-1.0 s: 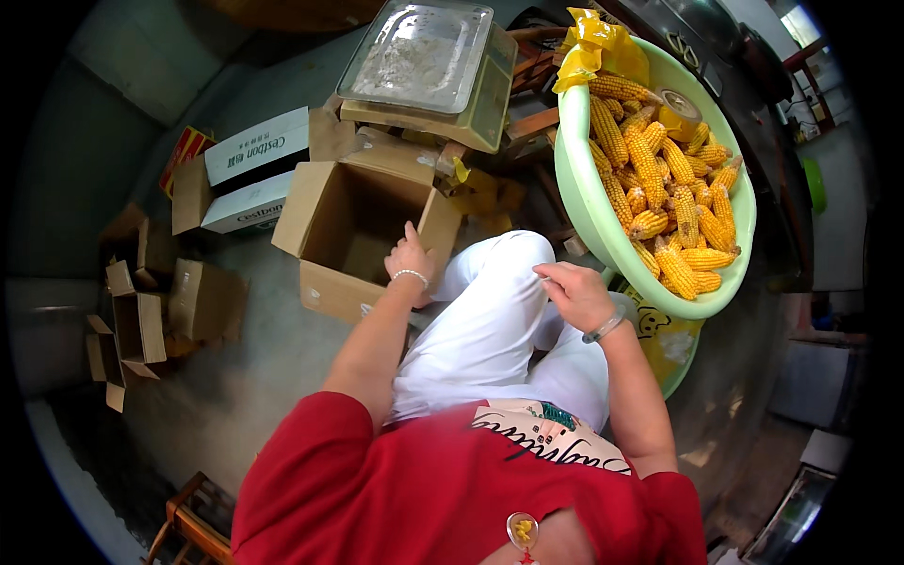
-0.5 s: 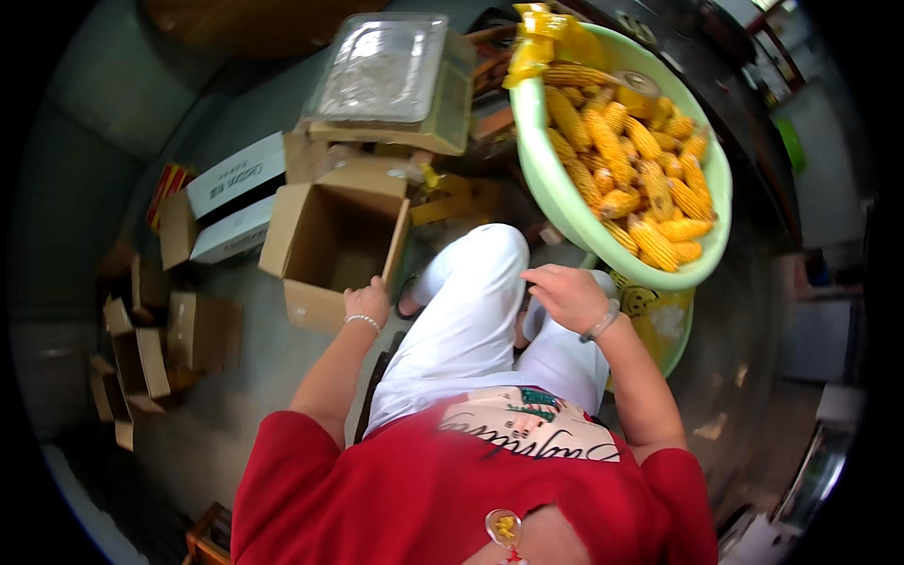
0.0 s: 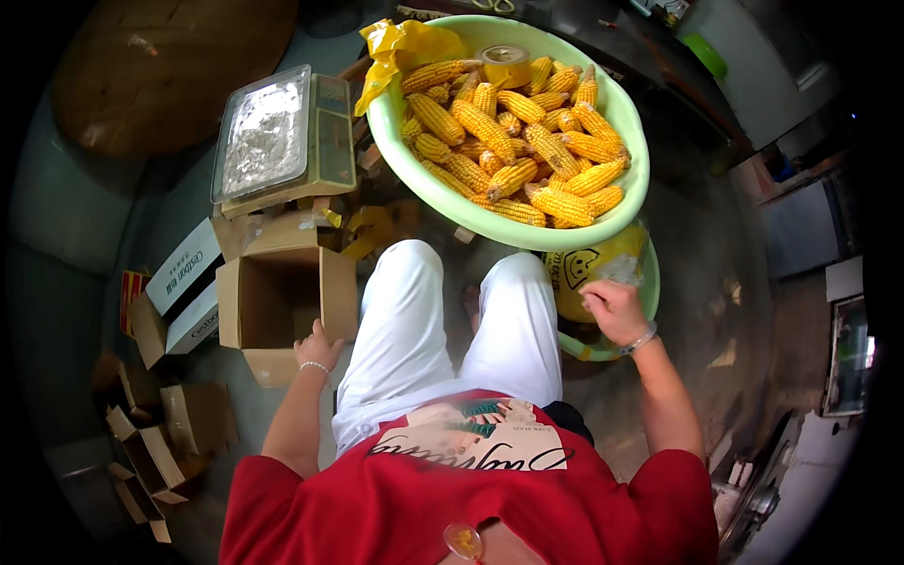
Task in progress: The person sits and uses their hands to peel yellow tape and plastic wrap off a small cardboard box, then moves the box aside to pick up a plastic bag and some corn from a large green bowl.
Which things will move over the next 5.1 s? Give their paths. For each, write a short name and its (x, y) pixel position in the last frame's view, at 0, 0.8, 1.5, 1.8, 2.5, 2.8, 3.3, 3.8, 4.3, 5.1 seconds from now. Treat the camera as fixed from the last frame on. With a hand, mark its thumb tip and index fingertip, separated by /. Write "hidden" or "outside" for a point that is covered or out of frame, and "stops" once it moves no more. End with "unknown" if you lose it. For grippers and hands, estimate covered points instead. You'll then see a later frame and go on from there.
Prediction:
clear plastic bag: (619, 270) (617, 271) (643, 271) (684, 234) (474, 215) (476, 221) (469, 233) (467, 241) (471, 215) (472, 224)
left hand: (334, 339)/(321, 332) (322, 343)/(304, 318) (303, 334)/(303, 324) (383, 296)/(385, 283) (418, 209)/(425, 205) (424, 215)/(424, 210) (394, 222)/(389, 219) (418, 234)/(420, 221) (406, 215)/(410, 208) (400, 182)/(413, 191)
right hand: (587, 298)/(584, 295) (617, 278)/(622, 274) (662, 284)/(661, 281) (695, 241)/(691, 237) (547, 239)/(545, 232) (546, 226)/(543, 211) (521, 226)/(511, 215) (518, 232)/(509, 229) (581, 192)/(573, 179) (491, 277)/(497, 277)

